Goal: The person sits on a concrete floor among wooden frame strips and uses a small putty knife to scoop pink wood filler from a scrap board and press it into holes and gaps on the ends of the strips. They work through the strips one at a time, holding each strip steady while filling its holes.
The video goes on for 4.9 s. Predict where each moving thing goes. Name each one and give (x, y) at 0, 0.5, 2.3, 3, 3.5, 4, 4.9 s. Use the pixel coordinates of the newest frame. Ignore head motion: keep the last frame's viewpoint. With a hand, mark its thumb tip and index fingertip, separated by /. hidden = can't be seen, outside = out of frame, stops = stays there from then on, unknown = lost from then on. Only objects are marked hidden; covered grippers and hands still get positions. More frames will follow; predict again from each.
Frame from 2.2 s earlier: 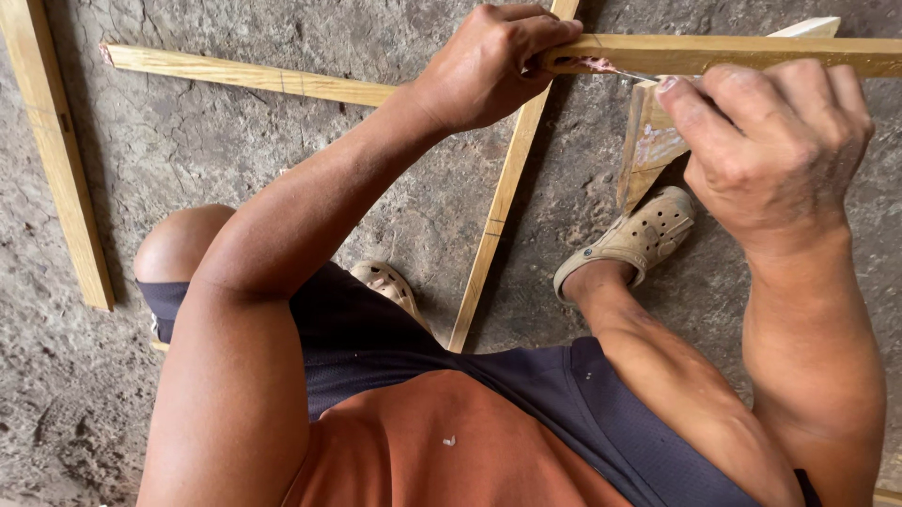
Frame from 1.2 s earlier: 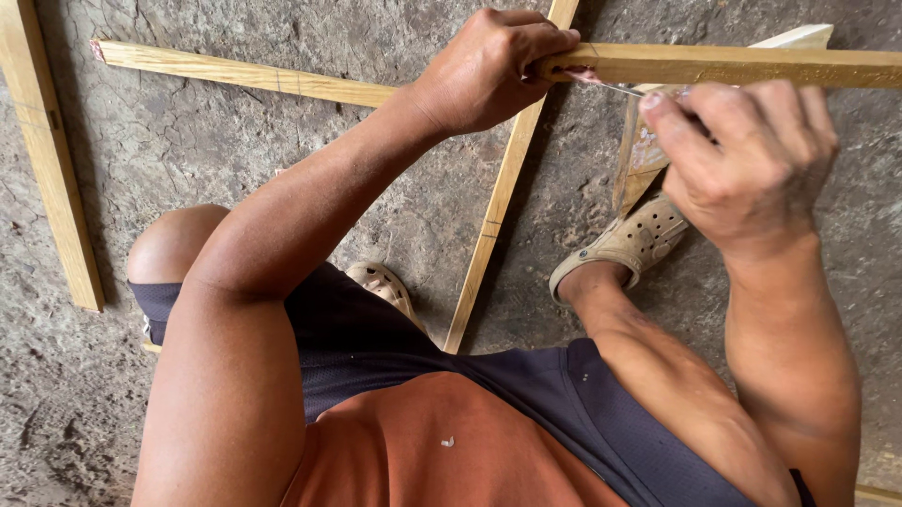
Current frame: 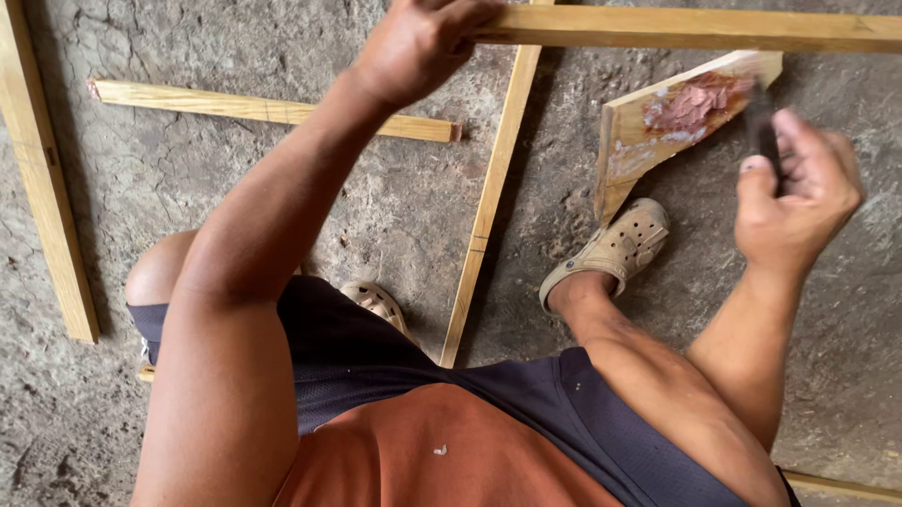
long wooden strip: (691, 28) (703, 87) hidden (335, 79) (459, 44) outside outside
small metal putty knife: (761, 124) (802, 115) (733, 256) (759, 138) (785, 24) (701, 58) (820, 14)
left hand: (489, 27)/(504, 15) (468, 84)/(483, 76) unknown
right hand: (773, 165)/(782, 123) (811, 125)/(795, 109) (734, 271)/(724, 264) unknown

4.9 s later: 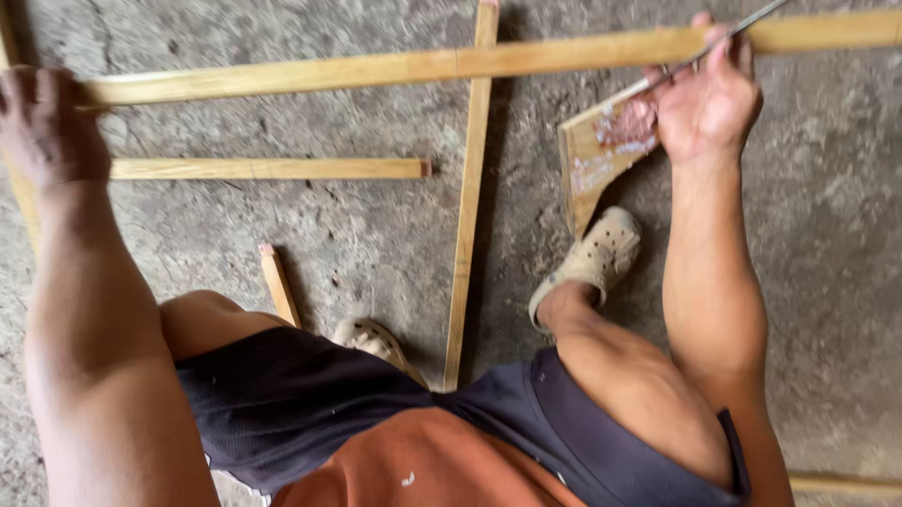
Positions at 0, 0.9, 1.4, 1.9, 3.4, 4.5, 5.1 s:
long wooden strip: (472, 62) (500, 108) (423, 60) (420, 72) (430, 98) stops
small metal putty knife: (712, 49) (770, 114) (674, 169) (662, 150) (754, 147) (717, 140) (738, 145)
left hand: (94, 101)/(78, 82) (354, 157)/(358, 74) (390, 67)/(425, 28) (384, 69)/(408, 62) (387, 96)/(414, 66) (383, 87)/(403, 83) (383, 88)/(405, 80)
right hand: (725, 40)/(720, 27) (799, 102)/(800, 92) (689, 192)/(687, 176) (680, 176)/(672, 151) (775, 181)/(767, 155) (739, 162)/(731, 146) (773, 173)/(757, 157)

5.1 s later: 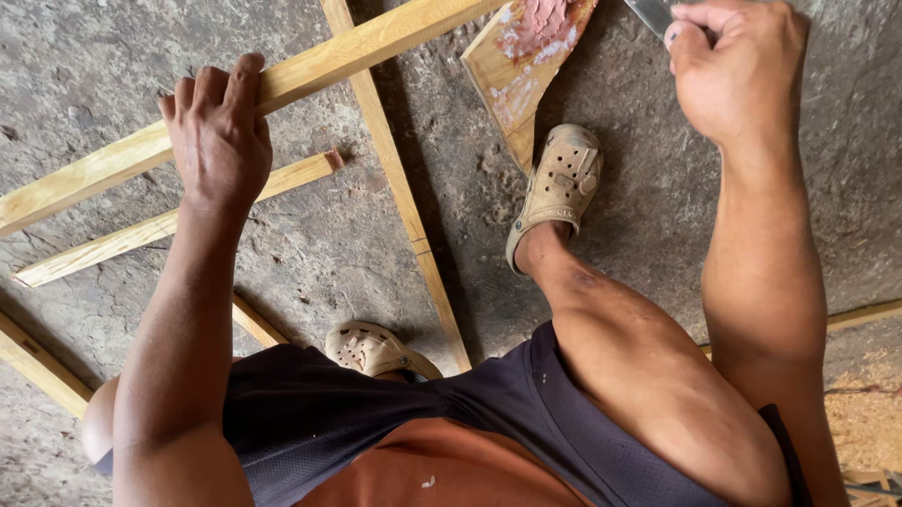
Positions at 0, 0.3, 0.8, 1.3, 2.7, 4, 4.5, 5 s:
small metal putty knife: (654, 16) (653, 15) (633, 26) (604, 33) (637, 16) outside (654, 7) (664, 9)
right hand: (706, 37)/(680, 24) (699, 34)/(685, 19) (670, 39)/(660, 18) (620, 78)/(619, 63) (665, 59)/(655, 39) (718, 39)/(702, 19) (689, 51)/(675, 32) (699, 47)/(685, 23)

